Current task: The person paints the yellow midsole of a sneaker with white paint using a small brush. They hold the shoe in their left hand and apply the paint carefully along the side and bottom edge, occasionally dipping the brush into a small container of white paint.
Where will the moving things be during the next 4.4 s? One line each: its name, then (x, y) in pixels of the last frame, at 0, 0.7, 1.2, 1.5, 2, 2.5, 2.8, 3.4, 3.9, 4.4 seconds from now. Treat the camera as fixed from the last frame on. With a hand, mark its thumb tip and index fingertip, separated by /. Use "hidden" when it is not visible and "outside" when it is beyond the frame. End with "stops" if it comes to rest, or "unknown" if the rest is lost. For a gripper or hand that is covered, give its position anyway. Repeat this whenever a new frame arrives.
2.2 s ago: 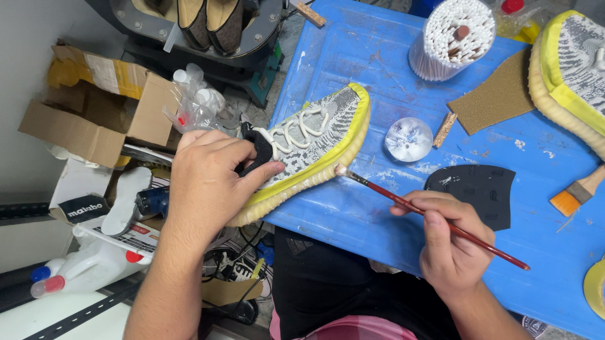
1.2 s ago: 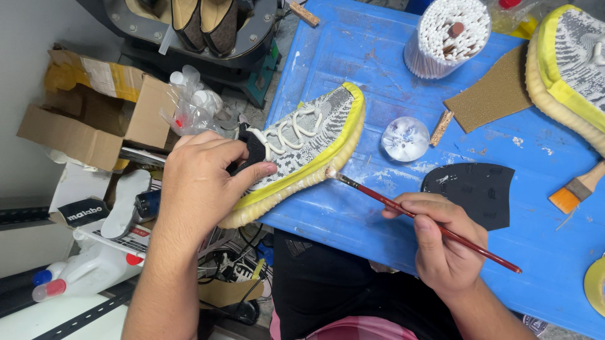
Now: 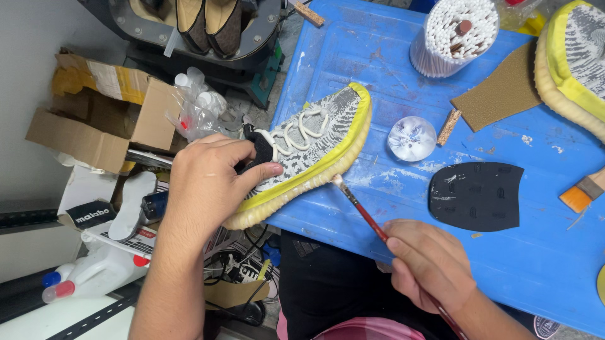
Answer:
grey knit sneaker with yellow tape: (288, 157) (288, 157) (283, 167) (283, 165) (284, 163) (266, 177) (245, 165) (285, 200) (413, 187) (417, 193)
thin red-handled paintbrush: (402, 258) (377, 263) (465, 259) (437, 251) (442, 264) (498, 240) (514, 237) (502, 194) (492, 155) (456, 171)
left hand: (281, 171)/(249, 164) (281, 172)/(250, 163) (263, 177)/(232, 160) (264, 175)/(233, 158) (265, 175)/(235, 157) (232, 188)/(207, 171) (213, 184)/(185, 169) (255, 236)/(230, 224) (407, 186)/(403, 181) (417, 197)/(414, 191)
right hand: (391, 248)/(392, 235) (367, 256)/(369, 242) (471, 252)/(455, 235) (433, 243)/(427, 230) (428, 245)/(423, 234) (535, 245)/(511, 230) (578, 244)/(536, 240) outside/(603, 247) (451, 198)/(483, 189) (429, 199)/(447, 191)

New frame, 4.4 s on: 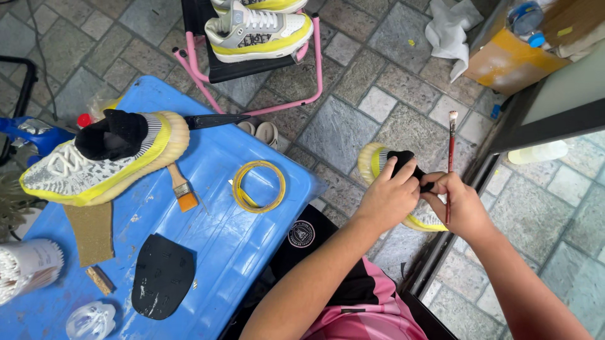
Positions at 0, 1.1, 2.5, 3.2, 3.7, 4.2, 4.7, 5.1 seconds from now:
grey knit sneaker with yellow tape: (412, 191) (411, 170) (461, 166) (461, 166) hidden hidden hidden hidden
grey knit sneaker with yellow tape: (106, 161) (106, 161) (106, 161) (106, 161) (423, 93) (476, 87) (436, 131) (387, 182)
thin red-handled paintbrush: (450, 168) (423, 147) (469, 168) (512, 111) (506, 66) (603, 129) (568, 104) (530, 77)
small clear cup of white paint: (91, 321) (91, 321) (91, 321) (91, 321) (287, 177) (308, 141) (365, 128) (420, 116)
left hand: (413, 195)/(409, 189) (275, 296)/(277, 285) (252, 310)/(252, 295) (270, 249)/(263, 225) (296, 200)/(254, 146) (315, 165)/(280, 109) (313, 210)/(269, 113) (264, 188)/(291, 115)
right hand: (424, 196)/(441, 188) (422, 174)/(418, 160) (441, 189)/(445, 197) (449, 152)/(489, 151) (466, 106)/(502, 95) (560, 95)/(582, 111) (546, 112)/(585, 119) (478, 130)/(538, 128)

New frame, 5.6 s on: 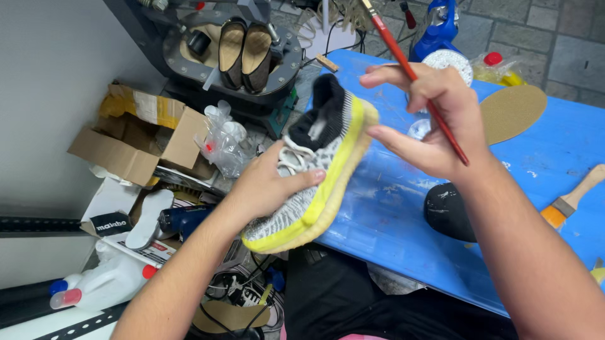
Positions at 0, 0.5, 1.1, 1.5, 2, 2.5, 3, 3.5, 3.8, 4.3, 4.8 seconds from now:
grey knit sneaker with yellow tape: (312, 170) (309, 146) (317, 149) (313, 147) (313, 145) (313, 145) (313, 145) (313, 145) (313, 145) (316, 146) (310, 145)
thin red-handled paintbrush: (411, 74) (513, 138) (532, 159) (513, 165) (502, 137) (494, 104) (481, 109) (494, 116) (548, 121) (555, 135) (517, 177)
small clear cup of white paint: (420, 129) (420, 129) (420, 129) (420, 129) (423, 130) (429, 133) (426, 129) (427, 125) (432, 123) (423, 122) (423, 122)
left hand: (319, 177)/(303, 149) (321, 142)/(285, 134) (339, 149)/(283, 112) (343, 155)/(288, 105) (396, 161)/(411, 119) (405, 152)/(414, 114) (421, 152)/(421, 106) (430, 153)/(421, 104) (426, 162)/(423, 108) (346, 170)/(301, 139) (309, 148)/(270, 127)
right hand: (374, 133)/(417, 109) (542, 167)/(530, 149) (553, 156)/(533, 155) (510, 158)/(500, 160) (487, 131)/(489, 135) (480, 99)/(483, 106) (466, 107)/(474, 107) (479, 109)/(482, 110) (537, 111)/(522, 120) (575, 128)/(548, 133) (552, 179)/(523, 184)

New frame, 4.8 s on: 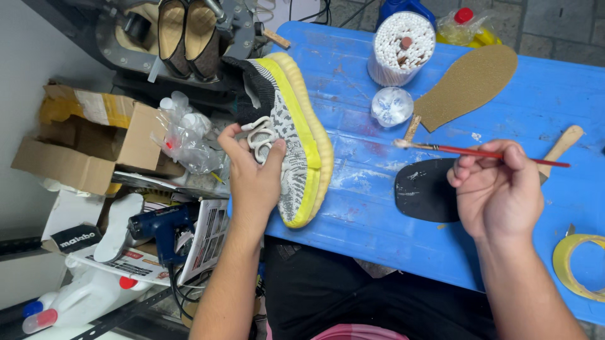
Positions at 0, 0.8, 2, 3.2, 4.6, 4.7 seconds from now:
grey knit sneaker with yellow tape: (286, 140) (289, 143) (298, 159) (297, 147) (306, 143) (306, 143)
thin red-handled paintbrush: (482, 154) (443, 193) (437, 166) (445, 180) (450, 206) (451, 215)
left hand: (281, 141)/(241, 124) (280, 149)/(247, 138) (280, 164)/(250, 138) (283, 150)/(244, 101) (314, 188)/(315, 181) (314, 188)/(316, 180)
right hand: (514, 153)/(488, 160) (462, 191)/(439, 195) (451, 157)/(433, 171) (460, 177)/(440, 180) (468, 207)/(446, 205) (466, 216)/(445, 208)

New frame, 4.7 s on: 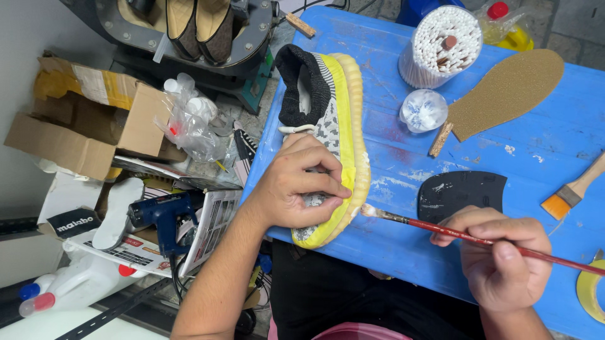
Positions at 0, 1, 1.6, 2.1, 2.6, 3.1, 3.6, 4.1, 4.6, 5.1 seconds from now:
thin red-handled paintbrush: (487, 243) (477, 277) (485, 273) (486, 272) (473, 284) (462, 284) (471, 284) (471, 283) (475, 287) (499, 225)
left hand: (338, 202)/(342, 195) (342, 206)/(343, 197) (343, 205)/(344, 198) (344, 205)/(347, 196) (342, 203)/(346, 194) (346, 206)/(348, 196) (345, 206)/(348, 196) (345, 204)/(348, 196) (347, 191)/(349, 184) (322, 142)/(323, 126)
right hand: (505, 246)/(480, 234) (465, 269)/(457, 251) (467, 260)/(457, 248) (470, 257)/(460, 244) (462, 280)/(455, 260) (452, 278)/(448, 259) (453, 268)/(448, 254) (452, 269)/(446, 255) (469, 281)/(460, 263) (540, 234)/(512, 220)

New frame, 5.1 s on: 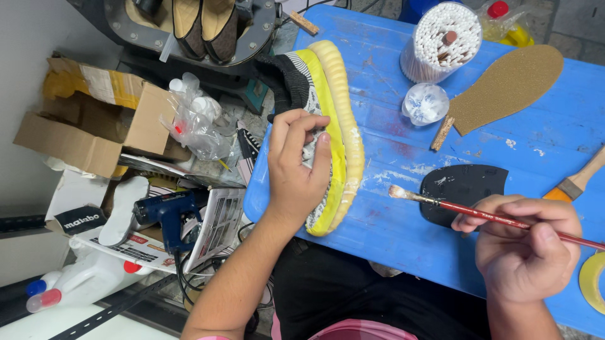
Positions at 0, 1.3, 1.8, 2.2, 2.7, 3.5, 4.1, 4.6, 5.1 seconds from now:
grey knit sneaker with yellow tape: (321, 135) (341, 133) (342, 131) (343, 131) stops
thin red-handled paintbrush: (501, 220) (501, 232) (510, 246) (512, 246) (512, 253) (509, 260) (495, 280) (490, 288) (509, 270)
left hand: (325, 138)/(325, 122) (367, 191)/(357, 127) (369, 189)/(359, 125) (370, 189)/(360, 127) (370, 189)/(360, 126) (370, 190)/(360, 126) (364, 206)/(360, 125) stops
right hand: (542, 228)/(513, 215) (501, 231)/(494, 224) (490, 235)/(484, 229) (487, 236)/(481, 228) (485, 237)/(479, 229) (479, 240)/(476, 233) (472, 264)/(468, 252) (458, 266)/(459, 256) (484, 256)/(482, 247)

